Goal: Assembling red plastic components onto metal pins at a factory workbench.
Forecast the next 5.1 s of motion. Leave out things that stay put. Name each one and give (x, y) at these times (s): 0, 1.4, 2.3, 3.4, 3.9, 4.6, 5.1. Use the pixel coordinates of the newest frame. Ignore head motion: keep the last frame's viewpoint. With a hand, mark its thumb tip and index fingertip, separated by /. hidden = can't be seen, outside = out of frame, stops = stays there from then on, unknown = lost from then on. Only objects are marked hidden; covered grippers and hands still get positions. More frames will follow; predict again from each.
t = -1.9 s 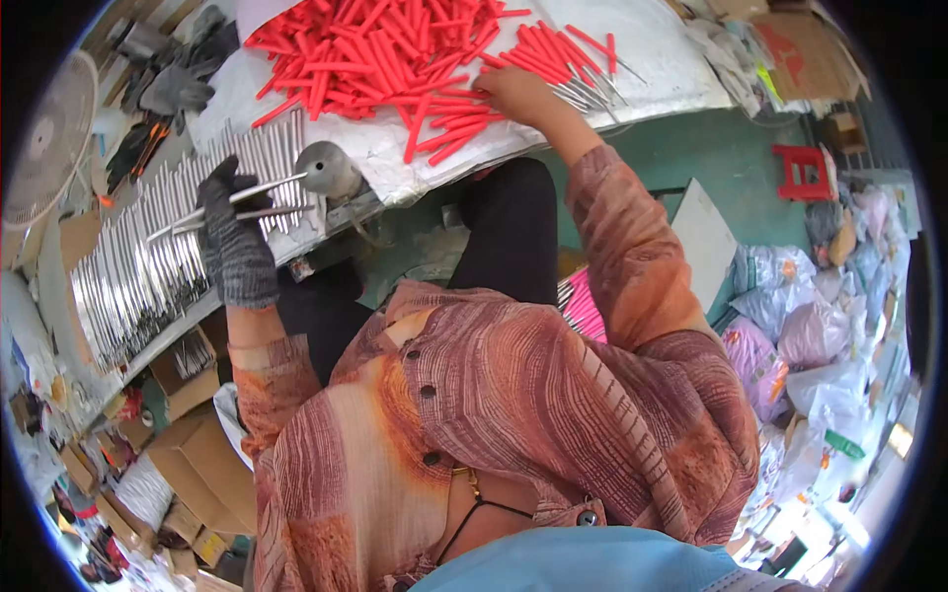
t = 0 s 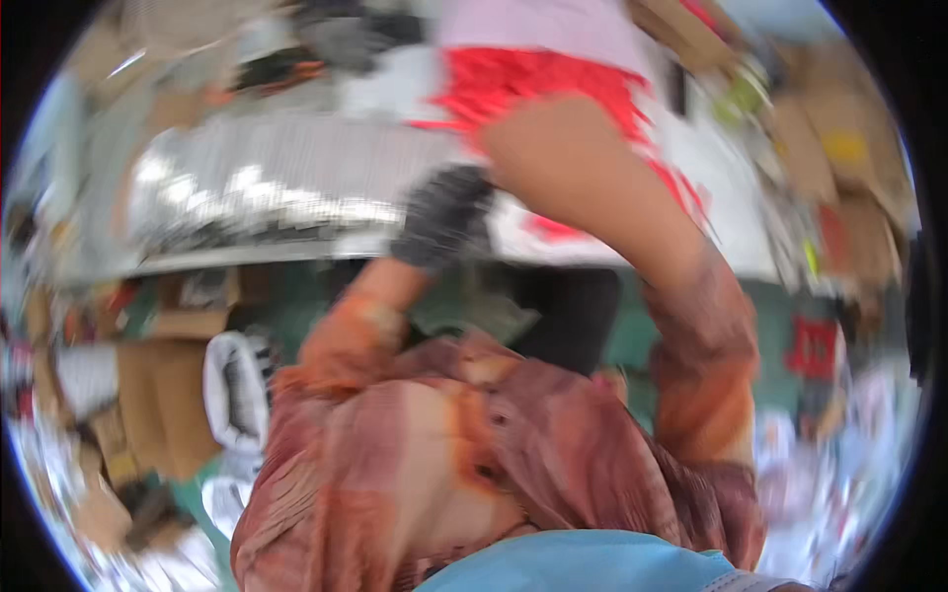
tapered metal pin: hidden (428, 186) (485, 169) hidden hidden hidden hidden
red plastic sleeve: hidden (580, 181) (579, 167) (654, 129) hidden hidden hidden
red plastic sleeve: hidden hidden hidden hidden hidden (572, 194) (611, 243)
left hand: (478, 198)/(487, 179) (393, 160)/(392, 143) (485, 193)/(484, 174) (432, 183)/(402, 128) (430, 170)/(401, 141) (398, 139)/(375, 123) (395, 129)/(367, 119)
right hand: (505, 159)/(516, 145) (588, 193)/(585, 184) (607, 166)/(629, 146) (612, 138)/(632, 140) (579, 225)/(581, 204) (593, 212)/(596, 200) (622, 236)/(627, 229)

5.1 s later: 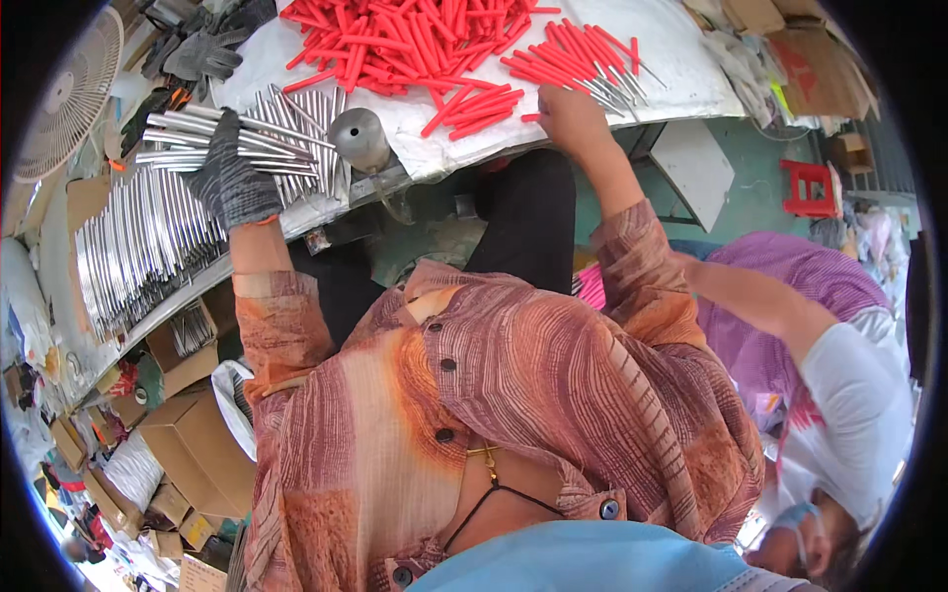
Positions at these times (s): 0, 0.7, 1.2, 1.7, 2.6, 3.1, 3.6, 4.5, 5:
bundle of metal pins: (230, 145) (292, 124) (295, 128) (284, 165) (251, 147) (294, 136) (303, 131) (310, 161) (299, 177)
red plastic sleeve: (533, 117) (420, 22) (348, 22) hidden hidden hidden hidden hidden hidden
red plastic sleeve: hidden hidden hidden hidden (475, 74) (428, 90) (395, 23) outside outside
left hand: (236, 113)/(215, 119) (338, 105)/(313, 89) (333, 111)/(316, 95) (263, 140)/(268, 125) (267, 114)/(240, 117) (330, 112)/(308, 99) (337, 109)/(321, 95) (290, 128)/(308, 111) (270, 145)/(280, 136)
right hand: (543, 106)/(546, 97) (411, 18)/outside (323, 64)/outside (308, 92)/(311, 115) (494, 84)/(484, 69) (426, 94)/(411, 28) outside (302, 75)/(298, 95) (536, 13)/outside

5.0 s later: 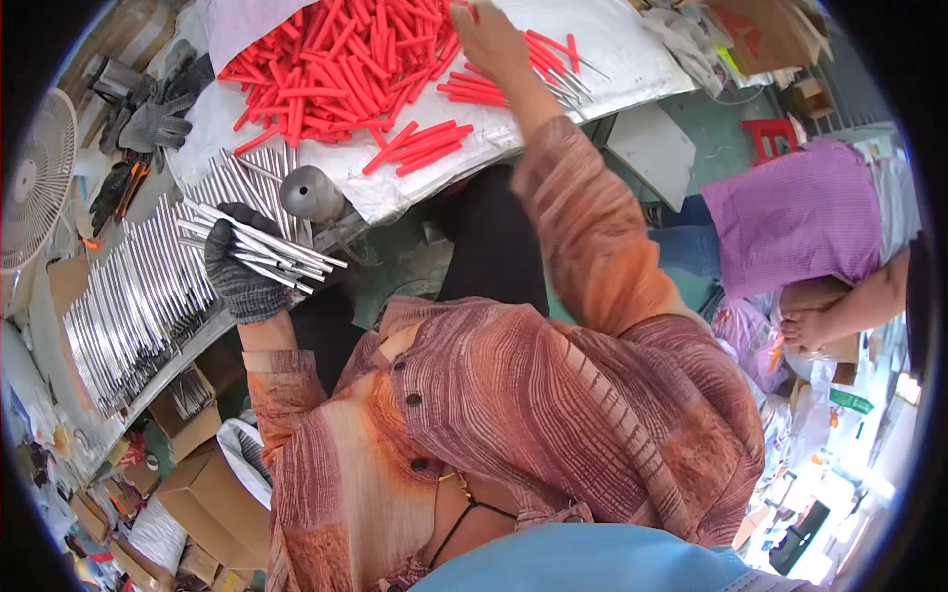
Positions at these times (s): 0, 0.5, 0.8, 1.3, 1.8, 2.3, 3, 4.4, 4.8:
bundle of metal pins: (259, 244) (223, 243) (202, 232) (246, 204) (267, 215) (255, 243) (214, 233) (269, 243) (261, 242)
red plastic sleeve: hidden (371, 142) (393, 118) (324, 69) (247, 158) (281, 104) hidden hidden hidden
red plastic sleeve: hidden hidden hidden hidden hidden hidden (385, 137) (276, 115) hidden
left hand: (226, 217)/(234, 207) (201, 224)/(205, 212) (197, 203)/(187, 199) (283, 179)/(258, 169) (265, 193)/(269, 170) (228, 213)/(235, 203) (224, 199)/(208, 196) (226, 214)/(235, 207) (220, 223)/(222, 211)
right hand: (464, 31)/outside (405, 151)/(401, 141) (403, 128)/(396, 110) (312, 73)/(359, 10) (250, 179)/(227, 145) (265, 96)/(274, 111) (394, 141)/(387, 132) (261, 113)/(274, 127) (450, 91)/(455, 70)

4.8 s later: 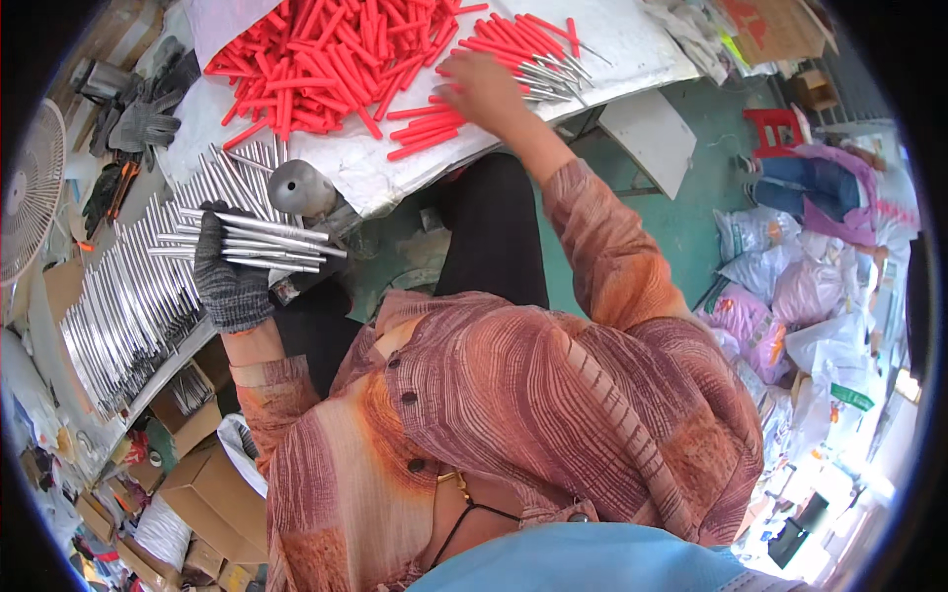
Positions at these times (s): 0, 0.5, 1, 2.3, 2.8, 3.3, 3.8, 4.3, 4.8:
bundle of metal pins: (252, 240) (200, 231) (240, 202) (233, 241) (198, 253) (184, 244) (238, 211) (234, 200) (238, 208)
red plastic sleeve: hidden (392, 86) (311, 76) hidden hidden hidden hidden hidden hidden
red plastic sleeve: hidden hidden hidden hidden (423, 115) (402, 92) (360, 47) (317, 68) (214, 132)
left hand: (209, 223)/(210, 210) (193, 200)/(178, 196) (272, 175)/(254, 161) (185, 224)/(194, 220) (160, 227)/(168, 220) (179, 230)/(189, 192) (234, 178)/(236, 157) (263, 176)/(244, 161) (264, 177)/(253, 165)
right hand: (444, 77)/(450, 55) (387, 90)/(392, 77) (332, 50)/(350, 17) (395, 28)/(394, 10) (438, 125)/(422, 108) (429, 124)/(424, 109) (350, 45)/(375, 12) (300, 52)/(349, 6) (207, 142)/(196, 86)

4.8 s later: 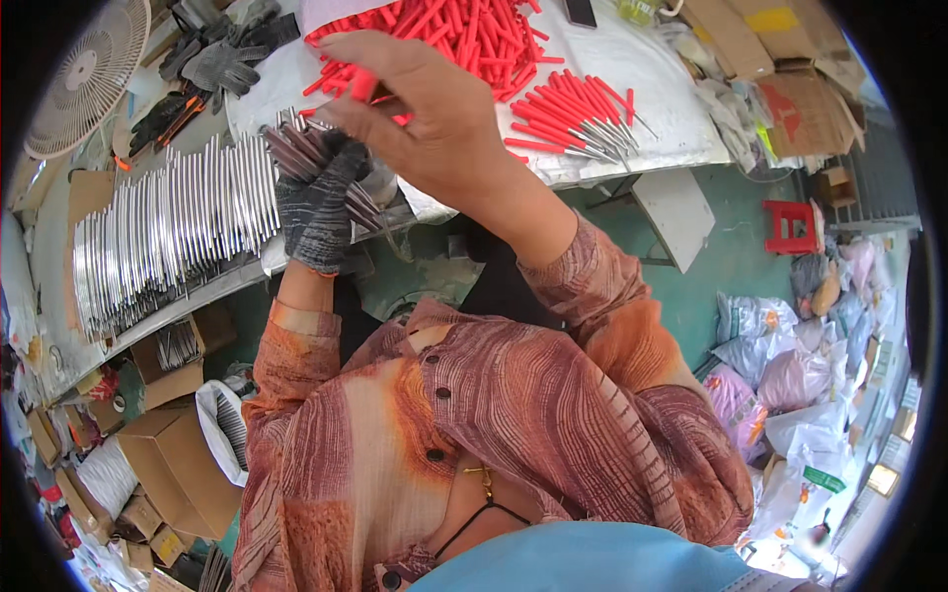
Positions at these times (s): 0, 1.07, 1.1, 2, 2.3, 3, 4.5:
bundle of metal pins: (318, 170) (297, 227) (294, 226) (280, 231) (277, 217) (266, 212) (314, 164)
batch of red-handled pins: (575, 118) (588, 119) (584, 114) (635, 105) (613, 106) stops
pile of red plastic sleeves: (452, 41) (452, 41) (452, 41) (452, 41) (443, 59) (450, 64) (450, 64)
left hand: (354, 150)/(345, 137) (273, 182)/(279, 186) (272, 182)/(278, 185) (253, 191)/(257, 187) (250, 173)/(255, 181) (244, 165)/(249, 175) (360, 152)/(351, 138)
right hand: (353, 90)/(364, 38) (531, 141)/(544, 96) (532, 139)/(543, 94) (577, 68)/(603, 48) (494, 46)/(512, 36) (515, 108)/(531, 96) (368, 132)/(380, 89)

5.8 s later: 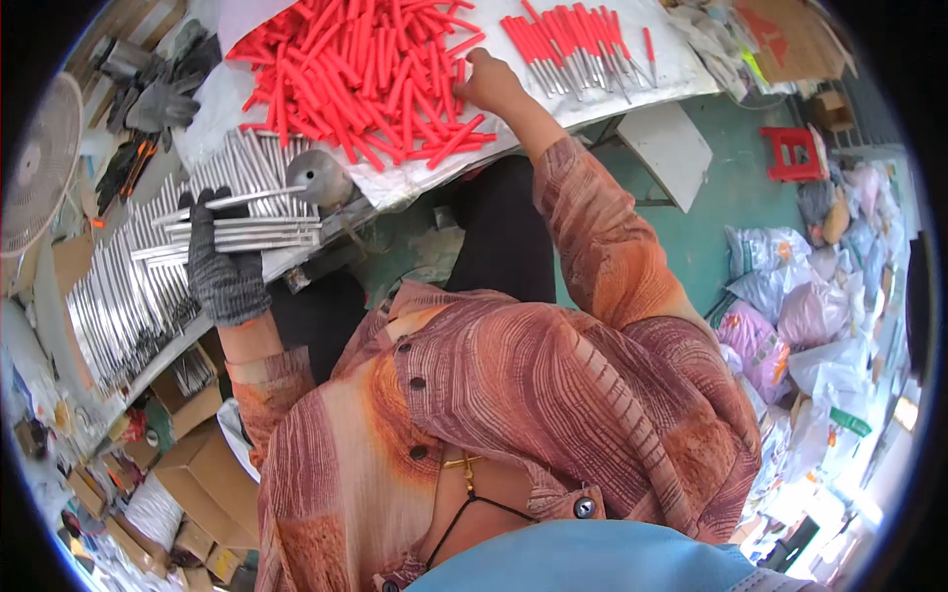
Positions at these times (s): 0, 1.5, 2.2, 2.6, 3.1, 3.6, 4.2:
bundle of metal pins: (231, 234) (266, 184) (285, 200) (267, 222) (232, 238) (232, 209) (260, 180)
red plastic sleeve: (461, 81) (327, 65) hidden hidden hidden hidden hidden
red plastic sleeve: hidden hidden hidden hidden (467, 57) (415, 75) (325, 144)
left hand: (202, 209)/(200, 195) (304, 163)/(294, 145) (279, 169)/(285, 152) (239, 194)/(241, 175) (200, 209)/(195, 192) (260, 176)/(242, 159) (303, 163)/(296, 148)
right hand: (462, 83)/(480, 63) (297, 85)/outside (230, 137)/(243, 142) (299, 63)/(307, 73) (477, 57)/(473, 48) (451, 77)/(448, 54) (348, 150)/(343, 103)

